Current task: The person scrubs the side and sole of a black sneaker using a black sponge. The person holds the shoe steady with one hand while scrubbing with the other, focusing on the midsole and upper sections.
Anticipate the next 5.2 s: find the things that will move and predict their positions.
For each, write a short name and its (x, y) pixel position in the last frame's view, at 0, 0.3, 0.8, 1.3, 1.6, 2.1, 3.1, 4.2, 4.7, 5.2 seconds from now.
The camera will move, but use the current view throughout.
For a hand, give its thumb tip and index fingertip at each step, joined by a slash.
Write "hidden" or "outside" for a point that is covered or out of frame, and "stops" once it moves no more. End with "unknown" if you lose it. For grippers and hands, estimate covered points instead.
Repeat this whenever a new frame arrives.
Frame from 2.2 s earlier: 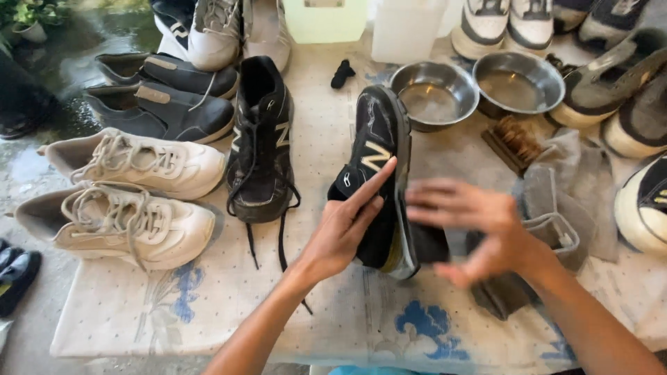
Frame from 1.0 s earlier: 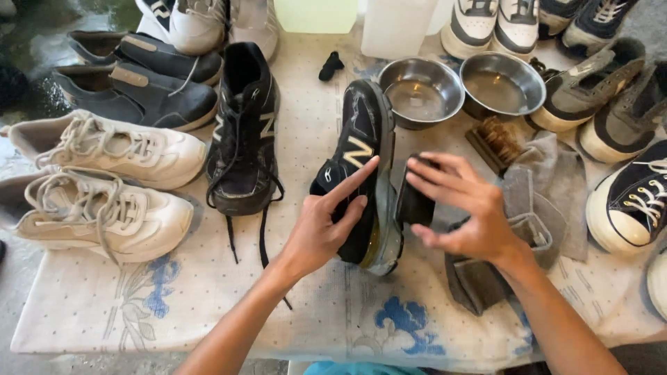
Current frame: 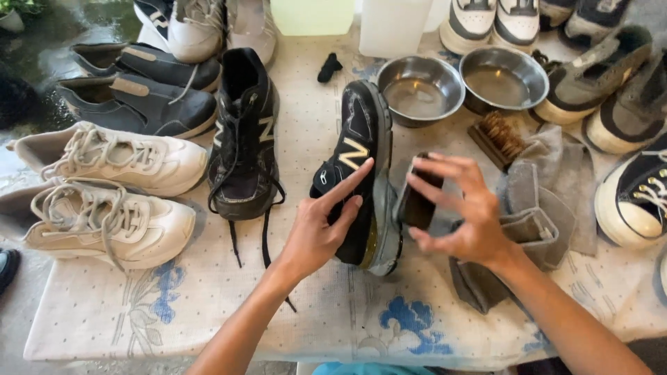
black scrubbing brush: (419, 194) (418, 192) (419, 190) (417, 218) (421, 216) (425, 211) (406, 241) (415, 181) (412, 173) (405, 203)
right hand: (410, 231)/(408, 185) (403, 227)/(404, 182) (401, 222)/(402, 177) (388, 260)/(398, 204) (394, 258)/(402, 205) (396, 246)/(409, 196) (390, 283)/(386, 236) (405, 217)/(403, 171) (404, 196)/(406, 164) (403, 241)/(389, 195)

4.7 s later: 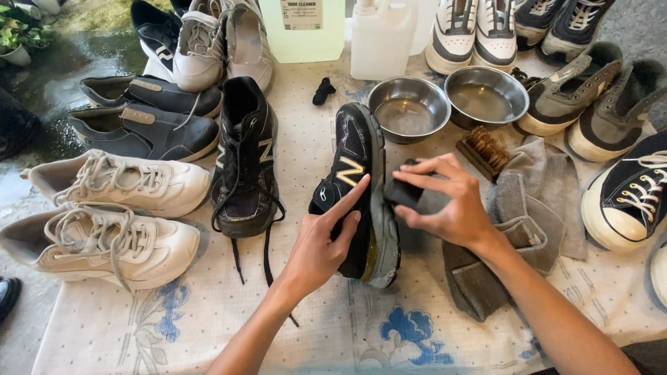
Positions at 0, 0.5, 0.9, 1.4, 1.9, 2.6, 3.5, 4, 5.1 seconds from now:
black scrubbing brush: (404, 187) (398, 215) (394, 210) (397, 212) (408, 236) (406, 215) (412, 215) (395, 208) (399, 214)
left hand: (353, 216)/(368, 178) (352, 217)/(362, 174) (353, 214)/(359, 170) (354, 218)/(356, 175) (353, 217)/(351, 174) (355, 218)/(355, 176) stops
right hand: (398, 210)/(398, 179) (398, 252)/(383, 209) (395, 241)/(376, 202) (403, 242)/(382, 205) (418, 269)/(391, 227) (409, 248)/(394, 212) (423, 248)/(403, 210) (399, 242)/(387, 202) (404, 245)/(388, 209)

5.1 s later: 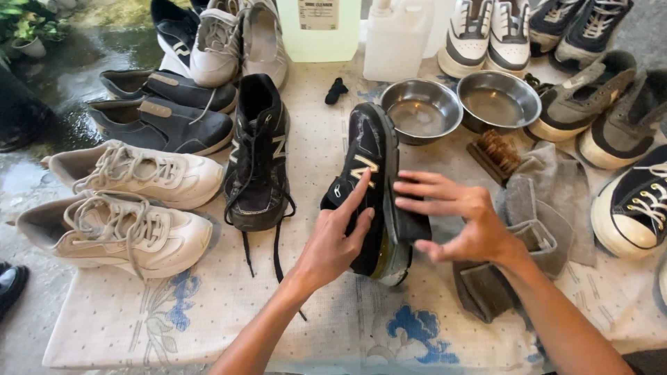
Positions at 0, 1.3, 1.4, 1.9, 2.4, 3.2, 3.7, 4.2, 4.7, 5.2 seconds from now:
black scrubbing brush: (411, 213) (407, 216) (408, 218) (413, 212) (420, 217) (412, 172) (412, 182) (414, 189) (414, 192) (404, 215)
right hand: (415, 243)/(399, 208) (401, 251)/(394, 211) (401, 254)/(389, 215) (406, 250)/(398, 210) (408, 255)/(402, 219) (397, 197)/(396, 167) (390, 200)/(403, 166) (414, 204)/(408, 165) (420, 207)/(401, 179) (397, 249)/(387, 215)

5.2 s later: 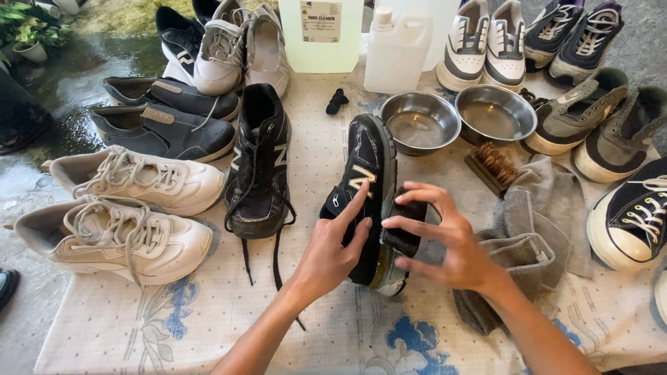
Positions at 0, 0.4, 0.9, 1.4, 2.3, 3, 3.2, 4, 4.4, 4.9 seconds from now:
black scrubbing brush: (404, 225) (407, 225) (409, 219) (403, 222) (411, 206) (411, 226) (409, 211) (405, 205) (411, 223) (409, 214)
right hand: (397, 259)/(387, 225) (409, 265)/(389, 222) (409, 255)/(394, 198) (401, 255)/(391, 202) (405, 233)/(407, 183) (415, 260)/(396, 204) (401, 239)/(398, 186) (399, 237)/(401, 185) (411, 256)/(399, 200) (405, 247)/(401, 192)

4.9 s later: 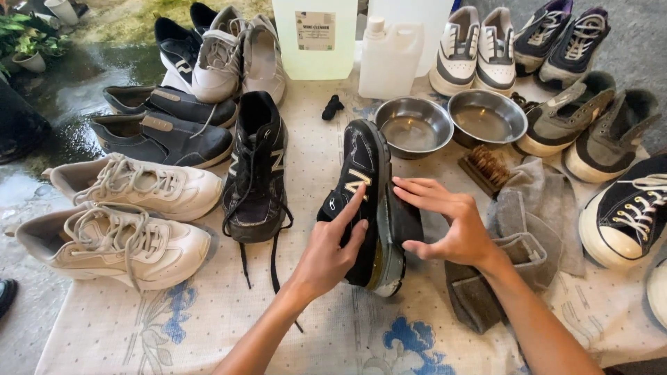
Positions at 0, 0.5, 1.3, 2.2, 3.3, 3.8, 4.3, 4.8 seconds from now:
black scrubbing brush: (403, 216) (414, 224) (408, 219) (408, 214) (407, 220) (414, 223) (419, 216) (409, 222)
right hand: (400, 248)/(395, 194) (415, 252)/(402, 204) (404, 248)/(393, 196) (405, 242)/(399, 194) (408, 250)/(396, 199) (424, 249)/(402, 207) (439, 243)/(410, 202) (412, 254)/(398, 208)

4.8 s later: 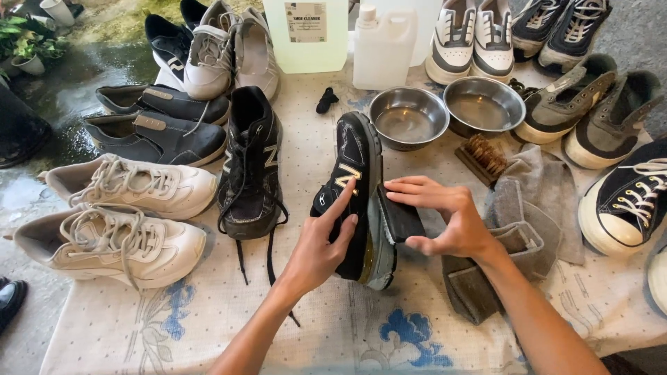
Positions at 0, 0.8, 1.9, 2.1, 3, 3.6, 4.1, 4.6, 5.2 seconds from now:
black scrubbing brush: (401, 215) (399, 213) (404, 215) (399, 202) (399, 228) (394, 230) (401, 239) (392, 255) (402, 247)
right hand: (405, 246)/(390, 200) (402, 245)/(390, 198) (403, 245)/(393, 198) (393, 232)/(391, 186) (397, 264)/(382, 209) (386, 263)/(384, 208) (391, 277)/(391, 221) (382, 297)/(381, 240) (389, 279)/(394, 228)

